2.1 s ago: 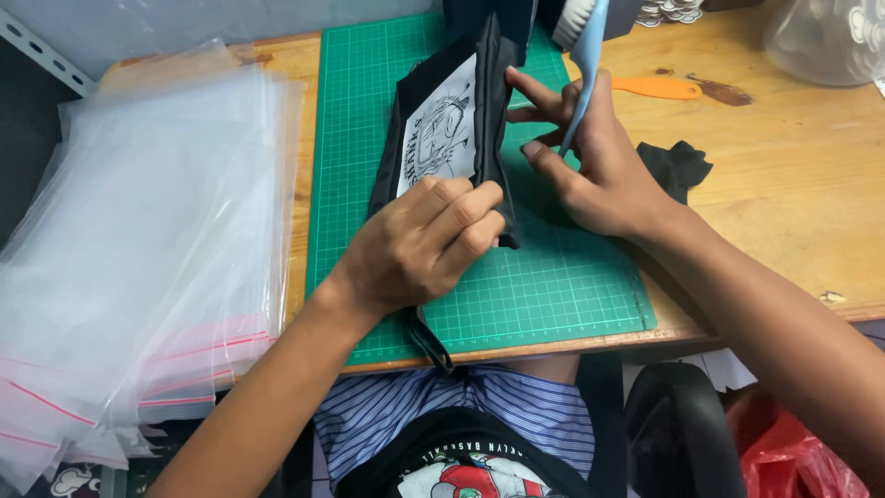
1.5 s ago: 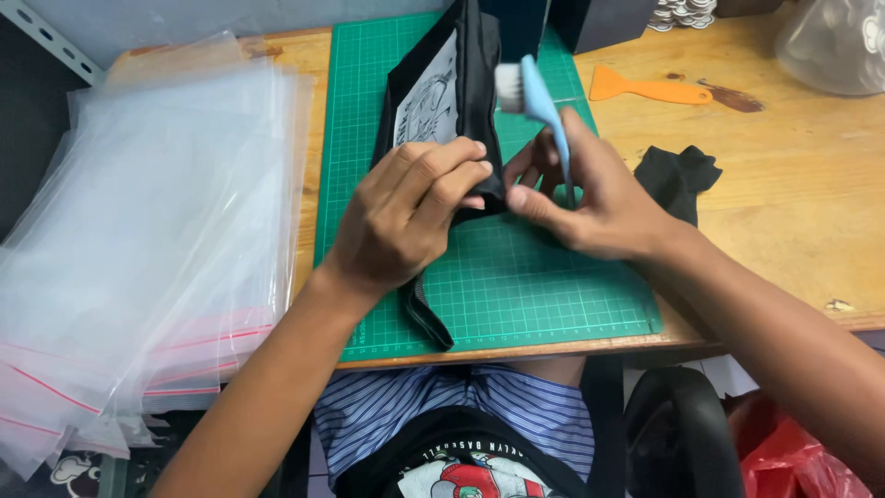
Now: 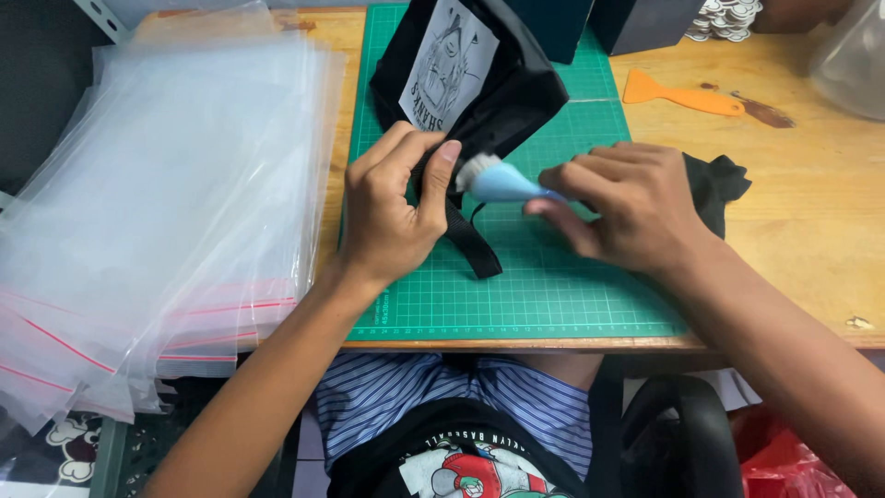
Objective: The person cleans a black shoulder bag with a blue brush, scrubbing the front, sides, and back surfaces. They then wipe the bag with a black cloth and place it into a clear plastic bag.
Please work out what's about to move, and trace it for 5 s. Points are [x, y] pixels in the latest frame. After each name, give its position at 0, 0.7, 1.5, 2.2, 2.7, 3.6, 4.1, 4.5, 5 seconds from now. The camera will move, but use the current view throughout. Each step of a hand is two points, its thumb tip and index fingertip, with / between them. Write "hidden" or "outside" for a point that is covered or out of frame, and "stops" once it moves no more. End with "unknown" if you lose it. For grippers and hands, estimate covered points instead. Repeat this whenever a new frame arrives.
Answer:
black bag with white Shanks print: [463, 76] [460, 77] [429, 73] [514, 227] [501, 225] [531, 221] [536, 223] stops
light blue brush: [526, 188] [559, 161] [637, 87] [497, 194] [492, 193] [554, 114] [506, 182] [559, 114] [538, 155]
left hand: [450, 146]/[453, 152] [460, 148]/[456, 154] [450, 148]/[441, 153] [445, 277]/[437, 230] [418, 227]/[406, 219] [485, 202]/[437, 194] [442, 188]/[446, 189] [458, 173]/[447, 195] [455, 173]/[442, 191]
right hand: [528, 201]/[551, 190] [569, 178]/[579, 165] [637, 110]/[654, 123] [517, 198]/[505, 190] [508, 190]/[501, 181] [584, 135]/[580, 111] [533, 189]/[524, 171] [574, 137]/[573, 121] [563, 157]/[556, 153]

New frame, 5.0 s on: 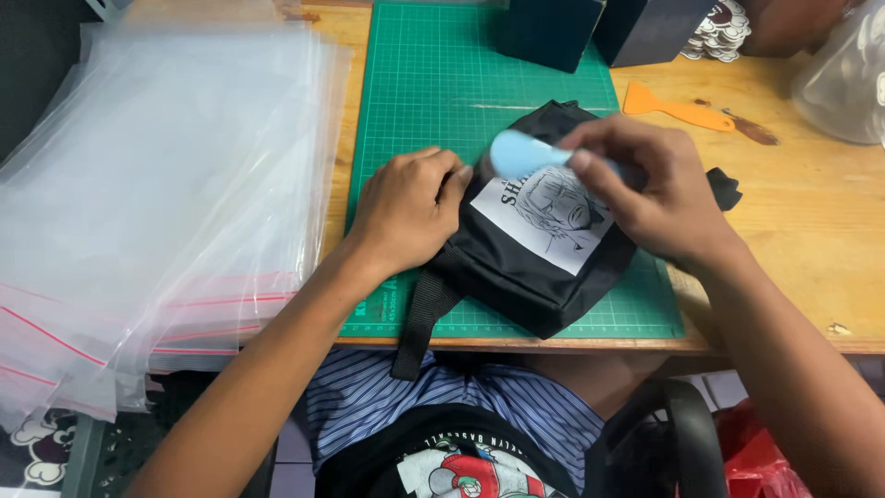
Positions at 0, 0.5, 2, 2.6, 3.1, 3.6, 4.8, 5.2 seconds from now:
black bag with white Shanks print: [545, 221] [554, 237] [561, 231] [564, 230] [553, 206] [546, 204] [525, 203] [520, 208]
light blue brush: [550, 158] [513, 215] [606, 107] [619, 110] [665, 100] [585, 100] [647, 142] [639, 158]
left hand: [464, 172]/[449, 190] [480, 187]/[469, 212] [544, 137]/[514, 144] [566, 134]/[529, 123] [521, 103]/[496, 124] [519, 91]/[498, 89] [523, 96]/[500, 101] [525, 100]/[509, 104]
right hand: [575, 161]/[567, 157] [527, 215]/[513, 210] [629, 111]/[627, 106] [633, 107]/[634, 107] [670, 101]/[675, 99] [616, 117]/[601, 99] [651, 140]/[667, 141] [650, 153]/[658, 158]

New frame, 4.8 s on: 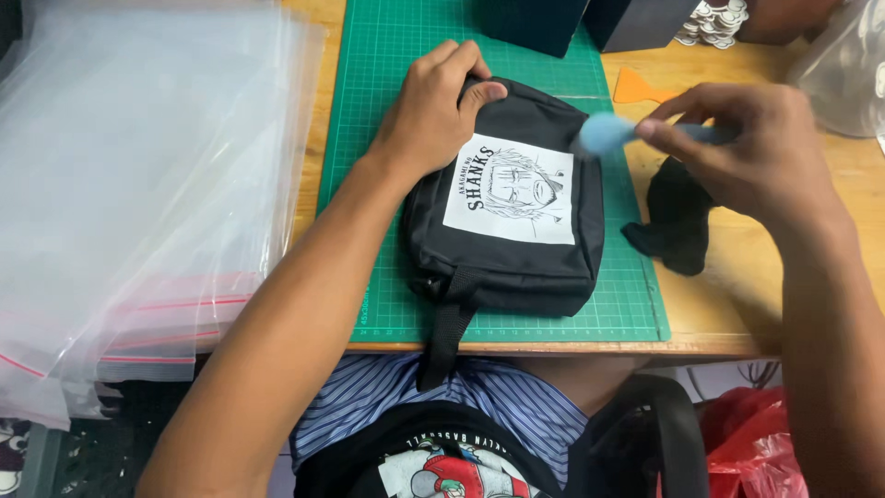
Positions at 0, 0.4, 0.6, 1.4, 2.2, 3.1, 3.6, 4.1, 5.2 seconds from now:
black bag with white Shanks print: [507, 196] [503, 202] [503, 203] [520, 220] [524, 217] [530, 217] [536, 203] [539, 207] [505, 122]
light blue brush: [636, 133] [628, 150] [593, 216] [592, 133] [602, 110] [573, 110] [559, 203] [632, 102] [658, 115]
left hand: [505, 82]/[481, 87] [507, 86]/[490, 90] [498, 82]/[496, 86] [503, 104]/[504, 98] [500, 108]/[512, 96] [493, 107]/[513, 94] [498, 114]/[508, 96] [439, 140]/[530, 135] [532, 177]/[489, 155]
right hand: [640, 131]/[657, 131] [638, 144]/[647, 150] [619, 194]/[600, 195] [630, 146]/[597, 136] [625, 124]/[604, 114] [602, 123]/[582, 107] [580, 193]/[562, 185] [670, 99]/[647, 107] [597, 168]/[615, 149]

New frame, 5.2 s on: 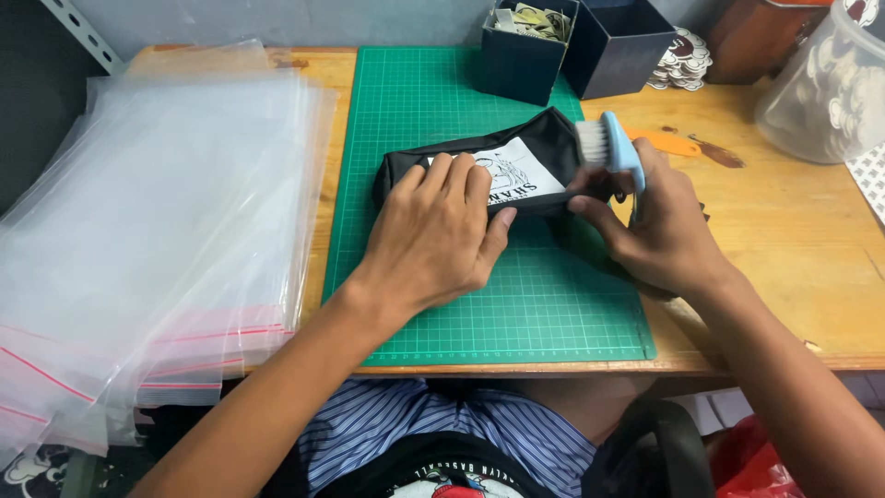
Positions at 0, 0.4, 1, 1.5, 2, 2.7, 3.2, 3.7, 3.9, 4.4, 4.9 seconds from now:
black bag with white Shanks print: [491, 166] [497, 167] [511, 175] [519, 159] [527, 150] [579, 145] [546, 193] [538, 246] stops
light blue brush: [625, 155] [625, 151] [621, 155] [629, 167] [627, 145] [559, 205] [533, 228] [515, 238] [546, 160] [520, 215] [548, 160]
left hand: [514, 212]/[478, 195] [503, 214]/[482, 183] [506, 219]/[480, 200] [477, 177]/[464, 189] [462, 160]/[463, 177] [453, 146]/[461, 189] [453, 171]/[473, 201] [461, 275]/[435, 241] [459, 265]/[433, 255] [449, 238]/[437, 253] [444, 237]/[433, 257]
right hand: [577, 202]/[591, 185] [574, 207]/[585, 182] [576, 204]/[611, 178] [577, 219]/[609, 202] [637, 170]/[633, 187] [570, 217]/[575, 223] [547, 235]/[551, 243] [529, 239]/[540, 239] [555, 166]/[570, 166] [532, 218]/[532, 219] [559, 161]/[568, 159]

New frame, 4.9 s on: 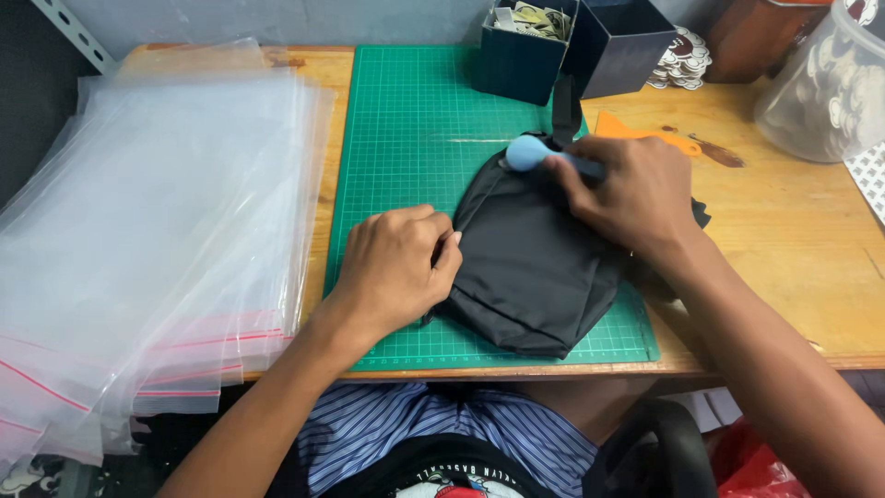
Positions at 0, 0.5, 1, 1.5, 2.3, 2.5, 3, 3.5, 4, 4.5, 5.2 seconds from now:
black bag with white Shanks print: [536, 249] [539, 244] [536, 244] [533, 247] [534, 247] [541, 244] [483, 156] outside [368, 65] stops
light blue brush: [550, 159] [621, 135] [657, 250] [606, 209] [731, 153] [704, 182] [733, 175] stops
clear plastic zip bag: hidden hidden hidden hidden hidden hidden hidden hidden hidden [128, 224] [20, 210]
left hand: [446, 237]/[435, 258] [452, 237]/[430, 256] [452, 240]/[434, 254] [454, 244]/[434, 258] [453, 319]/[477, 287] [487, 301]/[495, 274] [521, 215]/[536, 142] outside [217, 122]/[177, 97] [105, 352]/[82, 323] [100, 239]/[58, 256]
right hand: [561, 160]/[570, 157] [617, 148]/[632, 157] [666, 265]/[668, 272] [610, 222]/[624, 224] [750, 152]/[735, 187] [724, 178]/[729, 195] [558, 220]/[544, 177] outside [326, 119]/[318, 77] [214, 220]/[170, 220] [175, 219]/[153, 168]

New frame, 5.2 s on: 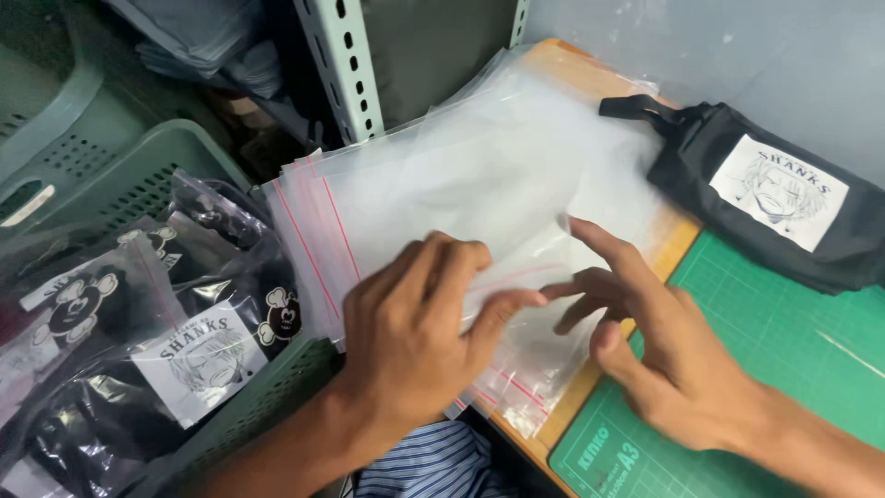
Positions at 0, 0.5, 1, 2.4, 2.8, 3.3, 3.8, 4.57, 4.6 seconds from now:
small black cloth: outside outside outside outside outside [802, 460] outside [883, 457] outside
clear plastic zip bag: [498, 228] [557, 270] [765, 366] outside [797, 495] outside outside outside outside
left hand: [541, 300]/[486, 273] [495, 182]/[427, 94] [613, 258]/[601, 241] outside/[767, 475] outside/[729, 481] outside/[731, 488] outside/[754, 486] outside/[712, 426] outside/[712, 426]
right hand: [607, 324]/[572, 222] [763, 286]/[734, 275] outside outside outside outside outside outside/[871, 443] outside

